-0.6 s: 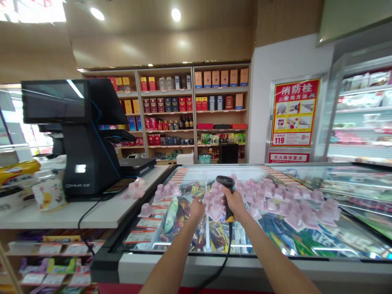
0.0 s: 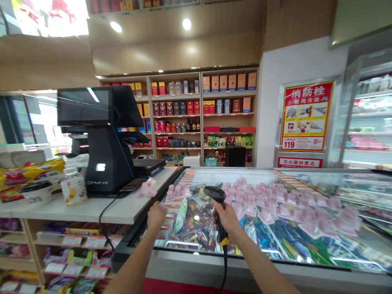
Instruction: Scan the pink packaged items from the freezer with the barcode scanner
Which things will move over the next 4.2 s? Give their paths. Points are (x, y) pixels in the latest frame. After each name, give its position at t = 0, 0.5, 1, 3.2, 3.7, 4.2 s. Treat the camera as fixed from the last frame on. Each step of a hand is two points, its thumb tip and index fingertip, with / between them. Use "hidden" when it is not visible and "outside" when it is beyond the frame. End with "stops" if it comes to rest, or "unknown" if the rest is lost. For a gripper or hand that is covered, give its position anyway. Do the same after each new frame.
black and yellow barcode scanner: (219, 212) (217, 218) (218, 222) (217, 201) (212, 198) (205, 206)
pink jelly cup: (161, 207) (169, 202) (183, 191) hidden hidden hidden
pink jelly cup: hidden hidden hidden (194, 200) (202, 206) hidden
left hand: (165, 208)/(161, 204) (172, 201)/(173, 200) (180, 192)/(180, 190) (193, 197)/(194, 198) (177, 193)/(172, 190) unknown
right hand: (214, 200)/(214, 209) (211, 206)/(211, 217) (214, 208)/(211, 220) (212, 190)/(211, 199) (207, 187)/(207, 196) (201, 195)/(201, 206)

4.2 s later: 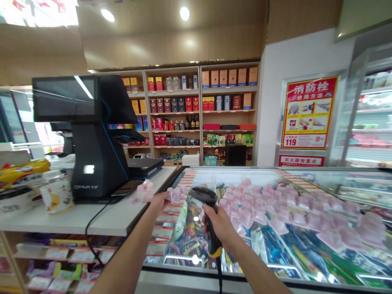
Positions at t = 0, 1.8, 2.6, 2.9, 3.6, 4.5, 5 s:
black and yellow barcode scanner: (210, 217) (217, 211) (219, 210) (223, 200) (225, 200) (219, 212) (215, 204)
pink jelly cup: hidden (179, 191) (186, 199) (202, 207) (206, 201) hidden hidden
pink jelly cup: hidden hidden hidden (182, 190) (186, 186) (187, 192) (188, 197)
right hand: (205, 203)/(204, 216) (214, 198)/(213, 209) (215, 195)/(214, 206) (219, 188)/(218, 198) (223, 189)/(221, 198) (215, 197)/(213, 208) (210, 191)/(209, 201)

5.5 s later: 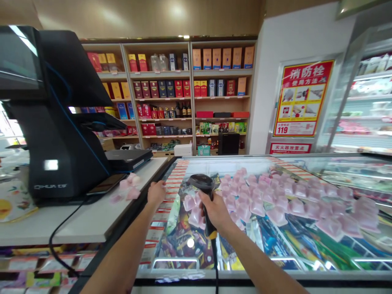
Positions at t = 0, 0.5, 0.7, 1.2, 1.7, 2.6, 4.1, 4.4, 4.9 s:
black and yellow barcode scanner: (207, 203) (205, 231) (208, 237) (219, 229) (224, 242) (224, 241) (215, 245) (229, 221) (228, 221)
pink jelly cup: (162, 185) (173, 186) (172, 191) (174, 209) hidden hidden hidden hidden hidden
pink jelly cup: hidden hidden hidden hidden (172, 212) hidden hidden (141, 218) (141, 218)
left hand: (165, 187)/(166, 183) (169, 186)/(169, 180) (168, 189)/(167, 183) (173, 214)/(173, 202) (173, 216)/(170, 204) unknown
right hand: (201, 192)/(202, 200) (200, 210)/(196, 223) (203, 212)/(198, 227) (211, 213)/(212, 225) (216, 225)/(215, 232) (214, 222)/(215, 240) (205, 225)/(204, 242) (221, 204)/(220, 216) (222, 205)/(221, 216)

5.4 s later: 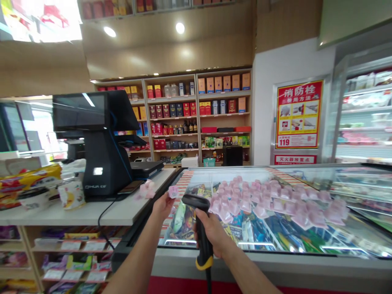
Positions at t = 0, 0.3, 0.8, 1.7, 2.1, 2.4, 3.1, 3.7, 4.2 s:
black and yellow barcode scanner: (202, 226) (201, 227) (217, 212) (212, 218) (203, 225) (197, 229) (225, 210) (208, 229) (202, 235)
pink jelly cup: (174, 192) (174, 192) (178, 204) hidden hidden hidden hidden hidden hidden
pink jelly cup: hidden hidden hidden (186, 191) (178, 195) (177, 199) (176, 205) hidden hidden
pink jelly cup: hidden hidden hidden hidden hidden hidden (197, 204) (180, 195) (176, 200)
left hand: (168, 193)/(169, 190) (168, 194)/(169, 191) (180, 206)/(181, 201) (182, 192)/(183, 191) (174, 197)/(174, 195) (173, 202)/(174, 200) (196, 210)/(193, 201) (175, 196)/(176, 193) (171, 200)/(172, 197)
right hand: (198, 208)/(196, 221) (197, 210)/(195, 222) (212, 198)/(213, 207) (207, 203)/(205, 214) (199, 208)/(197, 220) (192, 212)/(192, 223) (219, 198)/(220, 207) (204, 211)/(202, 228) (196, 216)/(195, 234)

